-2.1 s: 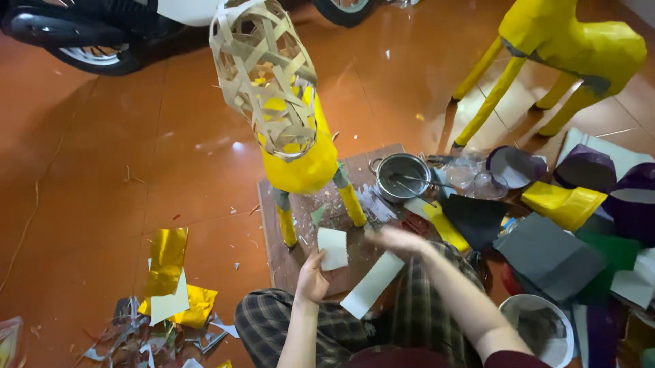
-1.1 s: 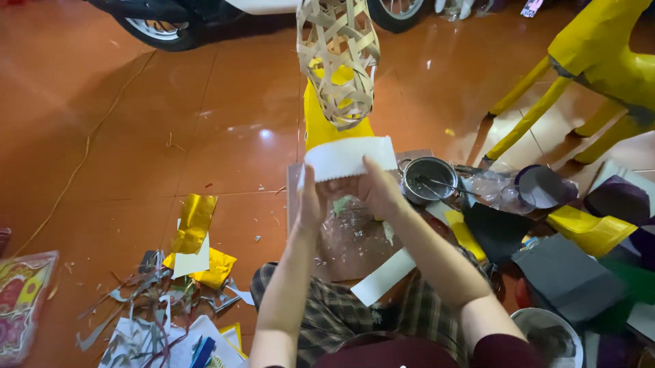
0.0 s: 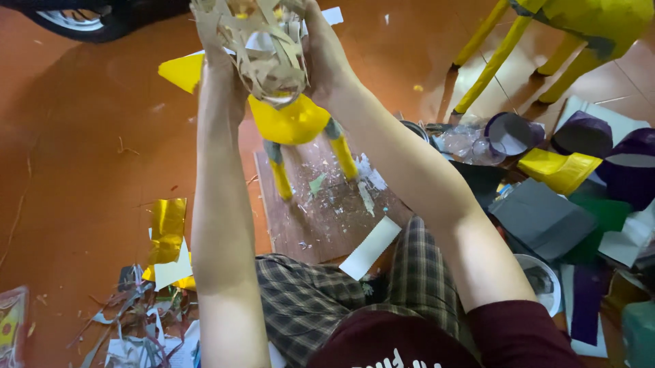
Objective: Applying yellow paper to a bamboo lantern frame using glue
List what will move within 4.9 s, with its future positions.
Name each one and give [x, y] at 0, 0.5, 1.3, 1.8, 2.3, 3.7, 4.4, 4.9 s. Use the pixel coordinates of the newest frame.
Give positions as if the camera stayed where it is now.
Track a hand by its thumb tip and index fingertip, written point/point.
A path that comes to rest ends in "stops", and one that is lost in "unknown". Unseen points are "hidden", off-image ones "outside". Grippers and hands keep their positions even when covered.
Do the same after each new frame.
bamboo animal lantern frame partly covered in yellow paper: [280, 82] [315, 152] [325, 201] [324, 200] [323, 199] [319, 186] [316, 182] [312, 174]
yellow paper strip with white back: [260, 43] [337, 208] [346, 252] [345, 246] [345, 251] [337, 238] [332, 230] [323, 223]
left hand: [237, 75]/[247, 53] [324, 237]/[320, 211] [316, 258]/[330, 254] [323, 246]/[323, 240] [321, 250]/[322, 243] [326, 247]/[328, 253] [331, 242]/[325, 239] [321, 226]/[313, 222]
right hand: [305, 5]/[264, 23] [367, 214]/[356, 207] [380, 231]/[363, 239] [372, 233]/[364, 242] [375, 247]/[371, 250] [363, 238]/[353, 236] [351, 221]/[344, 214] [345, 223]/[341, 206]

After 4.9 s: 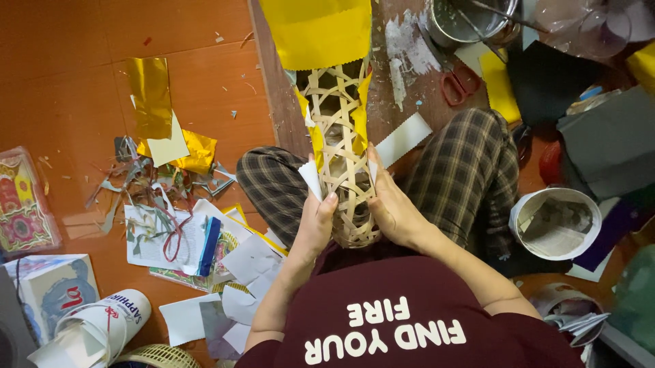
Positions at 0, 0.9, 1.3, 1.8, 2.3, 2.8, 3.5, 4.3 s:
bamboo animal lantern frame partly covered in yellow paper: [333, 97] [328, 100] [330, 99] [325, 73] [340, 60] [341, 72] [340, 57] [331, 21]
yellow paper strip with white back: [342, 176] [340, 176] [345, 173] [342, 157] [354, 150] [360, 159] [357, 147] hidden
left hand: [338, 188]/[327, 159] [325, 186]/[304, 140] [338, 194]/[318, 138] [319, 181]/[317, 142] [339, 175]/[303, 98] [335, 163]/[325, 112] [321, 98]/[332, 80] [309, 26]/outside
right hand: [372, 201]/[369, 146] [371, 193]/[361, 166] [379, 181]/[363, 172] [370, 181]/[367, 172] [393, 168]/[382, 159] [393, 168]/[388, 162] [391, 163]/[386, 158] [377, 121]/[367, 118]

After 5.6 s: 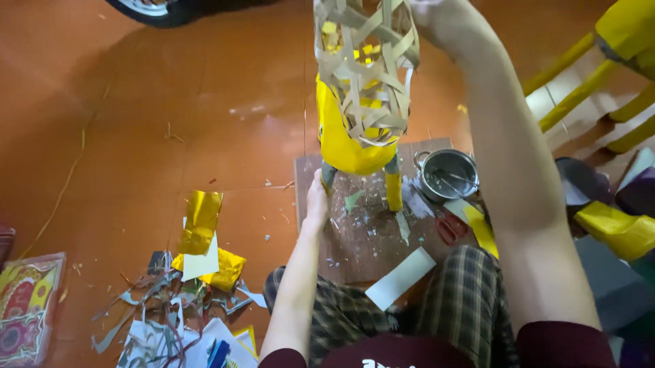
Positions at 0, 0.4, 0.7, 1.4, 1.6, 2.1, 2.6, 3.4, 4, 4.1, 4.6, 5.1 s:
bamboo animal lantern frame partly covered in yellow paper: [361, 102] [369, 93] [365, 92] [357, 79] [349, 87] [349, 98] [348, 71] [367, 64] [372, 69] [375, 71] [387, 65] [402, 56]
red-handled scissors: [448, 225] [448, 225] [448, 225] [448, 225] [448, 225] [448, 225] [448, 225] [440, 212] [435, 219] [438, 206] [432, 201] [453, 190]
left hand: [339, 190]/[330, 169] [341, 199]/[314, 171] [338, 232]/[329, 219] [370, 107]/[366, 97] [363, 102]/[356, 96] [362, 98]/[358, 89] [354, 102]/[359, 109] [369, 105]/[346, 88] [372, 115]/[348, 90] [374, 113]/[351, 91] [377, 43]/outside [363, 90]/[340, 27]
right hand: outside [440, 91]/[429, 91] [440, 210]/[442, 210] [435, 224]/[437, 224] [432, 222]/[435, 222] [508, 242]/[506, 244] [443, 207]/[444, 199] [437, 232]/[440, 215] [420, 225]/[423, 206] [421, 214]/[424, 199] [436, 207]/[439, 206] [410, 132]/[410, 109]

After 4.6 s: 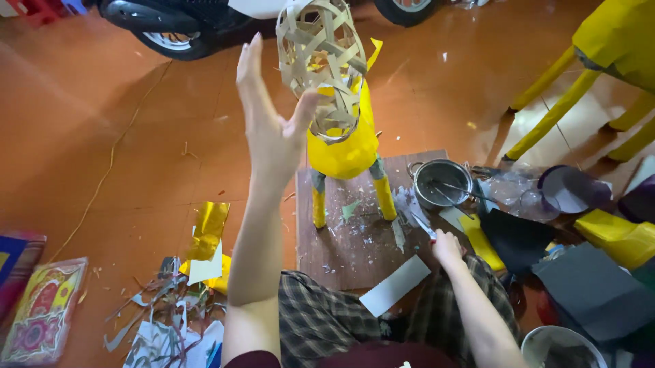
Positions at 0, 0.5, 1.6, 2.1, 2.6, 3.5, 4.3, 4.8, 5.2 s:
bamboo animal lantern frame partly covered in yellow paper: [336, 112] [349, 104] [332, 152] [333, 150] [354, 118] [336, 125] [355, 115] stops
red-handled scissors: [429, 232] [439, 226] [439, 226] [439, 226] [439, 226] [439, 226] [357, 206] [353, 198] [334, 217]
left hand: [321, 94]/[257, 45] [312, 137]/[285, 80] [262, 250]/[237, 213] [282, 228]/[265, 195] [342, 103]/[316, 66] [323, 99]/[297, 70] [343, 87]/[319, 59] stops
right hand: [434, 239]/[438, 237] [388, 168]/[386, 145] [344, 148]/[345, 121] [347, 122]/[353, 99] [389, 49]/[382, 36] [433, 238]/[437, 232] [364, 194]/[343, 195] [347, 191]/[339, 187] [324, 206]/[320, 211]

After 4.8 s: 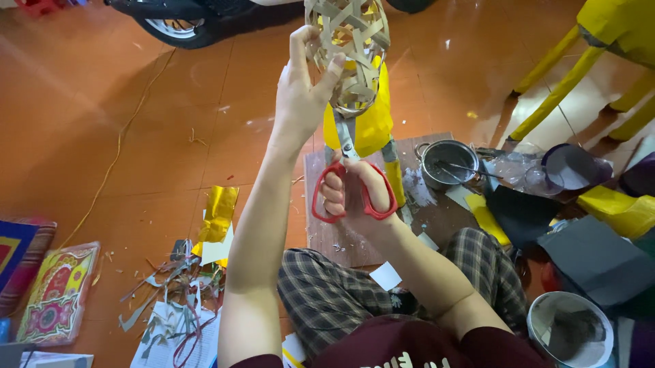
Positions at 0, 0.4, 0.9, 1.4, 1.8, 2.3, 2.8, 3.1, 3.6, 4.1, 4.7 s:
bamboo animal lantern frame partly covered in yellow paper: [354, 87] [353, 91] [350, 92] [350, 99] [343, 95] [354, 94] [355, 99] [356, 101] stops
red-handled scissors: [352, 169] [335, 189] [430, 263] [431, 272] [424, 245] [392, 161] [388, 147] [387, 145] [387, 139] [427, 218] hidden
left hand: [341, 61]/[318, 35] [342, 60]/[318, 34] [331, 124]/[324, 110] [342, 124]/[343, 124] [325, 125]/[334, 119] [374, 62]/[359, 23] [365, 67]/[359, 29] [367, 65]/[360, 29] [368, 66]/[363, 31] [320, 116]/[307, 83] [301, 269]/[289, 260]
right hand: [347, 161]/[339, 158] [324, 180]/[320, 185] [424, 276]/[426, 271] [426, 279]/[429, 270] [418, 260]/[414, 245] [389, 190]/[389, 153] [376, 175]/[385, 140] [374, 173]/[385, 138] [375, 171]/[383, 138] [434, 225]/[430, 221] [455, 220]/[454, 216]

